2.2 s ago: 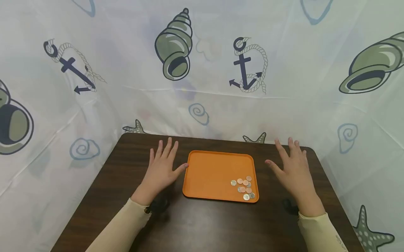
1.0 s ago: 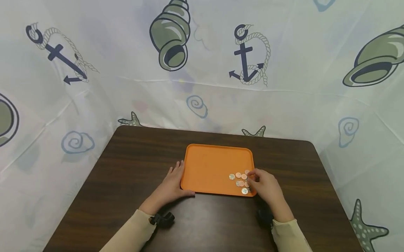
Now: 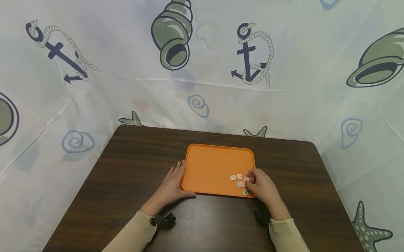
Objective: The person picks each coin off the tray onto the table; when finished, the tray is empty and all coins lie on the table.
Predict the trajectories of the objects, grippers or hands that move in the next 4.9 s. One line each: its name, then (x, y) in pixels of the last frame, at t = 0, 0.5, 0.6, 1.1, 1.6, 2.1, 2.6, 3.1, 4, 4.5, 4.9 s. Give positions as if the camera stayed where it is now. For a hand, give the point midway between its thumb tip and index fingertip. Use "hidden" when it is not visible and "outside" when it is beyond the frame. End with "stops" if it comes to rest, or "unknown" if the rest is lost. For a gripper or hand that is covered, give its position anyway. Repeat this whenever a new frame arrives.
copper coin: (246, 179) (261, 168) (268, 166) (268, 171) (268, 170) (265, 168) (266, 163) stops
right hand: (241, 179) (257, 169) (261, 167) (262, 169) (264, 168) (262, 167) (258, 168) (245, 179) (245, 176) (244, 177) (245, 181)

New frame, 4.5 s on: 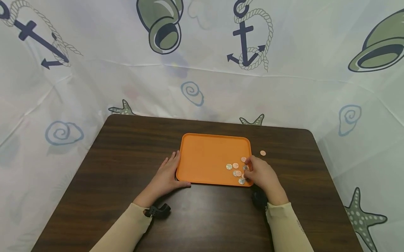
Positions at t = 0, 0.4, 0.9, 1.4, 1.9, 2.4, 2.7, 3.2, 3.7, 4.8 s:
silver coin: (246, 168) (246, 168) (265, 149) (278, 151) (271, 156) stops
right hand: (240, 168) (241, 172) (258, 152) (274, 152) (268, 154) (266, 153) (266, 153) (269, 150) (253, 147) (238, 161)

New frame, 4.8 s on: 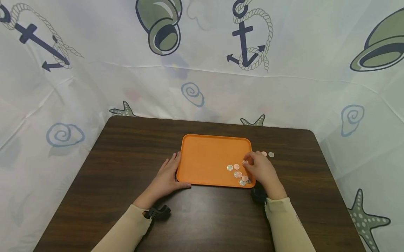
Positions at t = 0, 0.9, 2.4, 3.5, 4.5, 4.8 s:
copper coin: (245, 162) (281, 151) (276, 155) stops
right hand: (238, 162) (274, 150) (272, 155) (270, 148) (223, 170) (225, 170)

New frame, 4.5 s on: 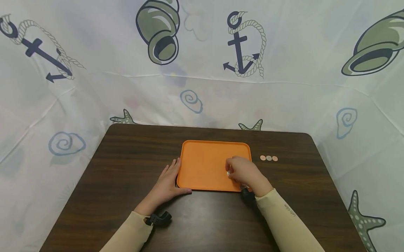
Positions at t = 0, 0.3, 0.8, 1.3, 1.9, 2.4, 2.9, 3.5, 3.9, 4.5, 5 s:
silver coin: (229, 173) (229, 173) (234, 162) (271, 153) (283, 158) stops
right hand: (223, 174) (224, 174) (227, 165) (266, 152) (278, 158) (279, 158) (277, 158) (278, 157) (280, 151) (239, 167) (232, 177)

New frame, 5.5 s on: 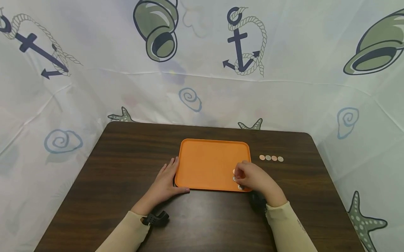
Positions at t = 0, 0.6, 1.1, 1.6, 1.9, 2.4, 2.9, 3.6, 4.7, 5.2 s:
copper coin: (237, 178) (244, 171) (278, 157) (291, 161) (290, 161) stops
right hand: (231, 179) (238, 172) (272, 159) (287, 160) (285, 160) (285, 161) (282, 161) (281, 161) (227, 174) (228, 177)

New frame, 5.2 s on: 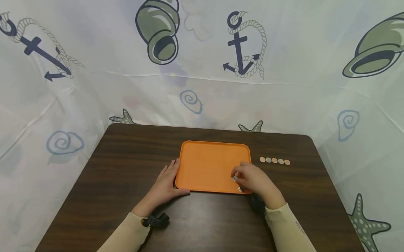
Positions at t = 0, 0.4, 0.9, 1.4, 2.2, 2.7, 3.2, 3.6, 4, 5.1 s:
silver coin: (235, 179) (236, 177) (253, 165) (266, 170) (264, 168) (264, 167) (263, 167) hidden hidden (263, 167)
right hand: (229, 179) (230, 178) (246, 166) (259, 165) (258, 166) (257, 168) (257, 167) (253, 161) (230, 168) (230, 174)

